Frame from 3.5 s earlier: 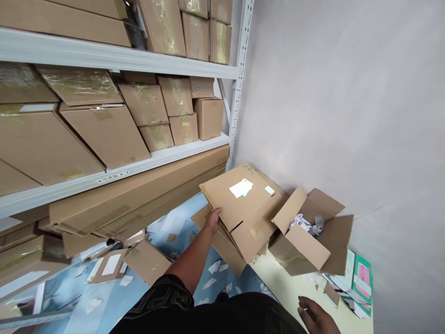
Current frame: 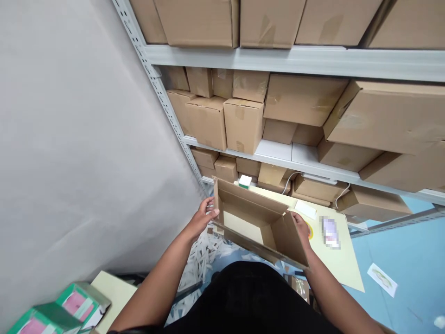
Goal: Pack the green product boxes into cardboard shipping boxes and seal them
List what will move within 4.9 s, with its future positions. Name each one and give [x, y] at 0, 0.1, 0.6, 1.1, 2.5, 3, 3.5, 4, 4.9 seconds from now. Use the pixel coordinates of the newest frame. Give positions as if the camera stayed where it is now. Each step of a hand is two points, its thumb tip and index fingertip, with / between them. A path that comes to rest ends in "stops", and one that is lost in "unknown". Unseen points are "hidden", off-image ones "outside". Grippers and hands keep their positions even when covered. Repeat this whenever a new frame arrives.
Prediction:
long cardboard shipping box: [257, 225] [261, 227] [259, 223] [257, 220] [260, 221] [253, 223] [247, 230] [247, 230] [255, 227]
orange and blue tape dispenser: [309, 230] [309, 230] [309, 230] [309, 230] [299, 224] [297, 215] [240, 206] [248, 208] [254, 209]
left hand: [218, 209]/[215, 198] [225, 215]/[219, 199] [230, 231]/[231, 207] [222, 212]/[228, 210] [241, 215]/[247, 214] [241, 207]/[244, 211] [226, 196]/[231, 199] [219, 197]/[220, 200] [235, 210]/[239, 199]

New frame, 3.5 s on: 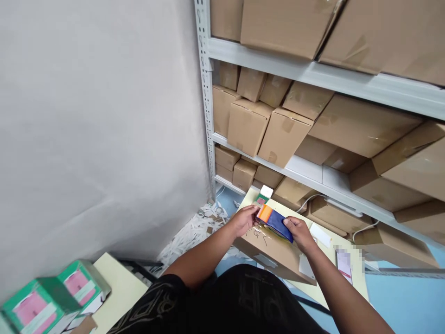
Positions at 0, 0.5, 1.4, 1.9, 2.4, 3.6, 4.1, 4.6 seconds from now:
long cardboard shipping box: [273, 249] [273, 249] [284, 248] [288, 244] [293, 245] [284, 262] [294, 282] [317, 293]
orange and blue tape dispenser: [275, 224] [279, 226] [283, 230] [329, 254] [339, 277] [322, 267] stops
left hand: [260, 208]/[261, 212] [244, 205]/[244, 208] [260, 222]/[263, 211] [260, 220]/[263, 209] [262, 219]/[263, 208] [251, 239]/[251, 228] [247, 270]/[244, 245] [267, 296]/[261, 261]
right hand: [282, 220]/[287, 231] [283, 219]/[292, 230] [286, 222]/[295, 234] [339, 248]/[350, 262] [348, 268]/[355, 279] unknown

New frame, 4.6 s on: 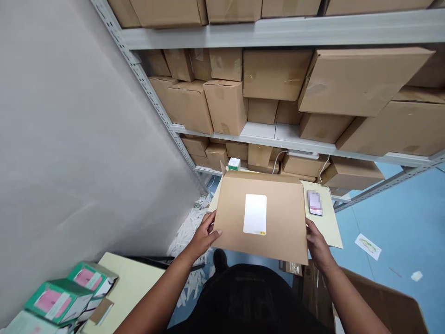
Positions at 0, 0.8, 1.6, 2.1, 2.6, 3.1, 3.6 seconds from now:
long cardboard shipping box: [261, 216] [252, 196] [239, 196] [246, 198] [248, 203] [229, 245] outside
left hand: [221, 229]/[220, 209] [215, 200]/[220, 199] [214, 198]/[217, 185] [216, 193]/[219, 194] unknown
right hand: [305, 233]/[299, 216] [281, 219]/[278, 215] [263, 211]/[268, 202] [276, 204]/[275, 206] [281, 205]/[279, 210] [257, 228]/[262, 221] [157, 299]/[172, 271]

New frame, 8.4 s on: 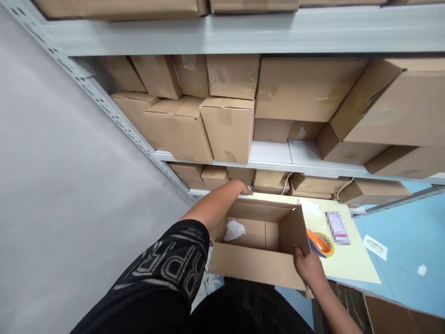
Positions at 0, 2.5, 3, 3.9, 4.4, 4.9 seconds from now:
long cardboard shipping box: [257, 239] [278, 250] outside outside outside outside
left hand: [257, 195]/[248, 189] [236, 260]/[230, 244] outside unknown
right hand: [299, 245]/[296, 249] [307, 239]/[308, 245] [275, 300]/[271, 266] outside outside outside

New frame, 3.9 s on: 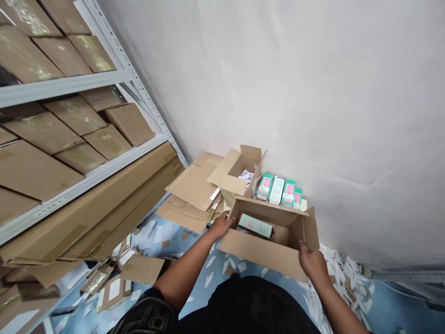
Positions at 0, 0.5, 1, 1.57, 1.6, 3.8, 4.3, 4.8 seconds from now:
long cardboard shipping box: [268, 237] [269, 239] [265, 240] [265, 238] [265, 238] [250, 226] [258, 236] outside
crumpled printed paper wad: hidden hidden [247, 176] [246, 163] [246, 161] outside stops
left hand: [233, 219]/[230, 212] [241, 171]/[240, 169] [246, 187]/[250, 185] [240, 164]/[243, 164] [239, 163]/[242, 162] unknown
right hand: [301, 241]/[301, 252] [301, 243]/[304, 245] [301, 245]/[304, 247] [300, 243]/[302, 243] [300, 243]/[301, 242] [298, 242]/[297, 247] [313, 263]/[311, 267] outside

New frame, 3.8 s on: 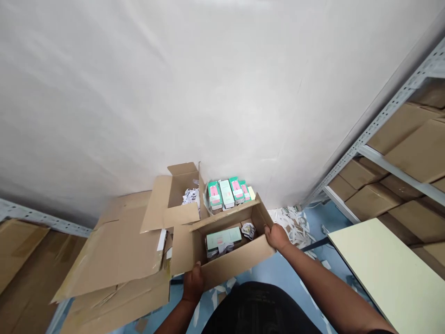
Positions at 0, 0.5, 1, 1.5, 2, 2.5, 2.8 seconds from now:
long cardboard shipping box: [224, 244] [236, 248] [363, 258] [444, 279] outside outside outside
right hand: [265, 224]/[267, 229] [281, 232]/[281, 236] [426, 304]/[406, 304] outside outside outside outside

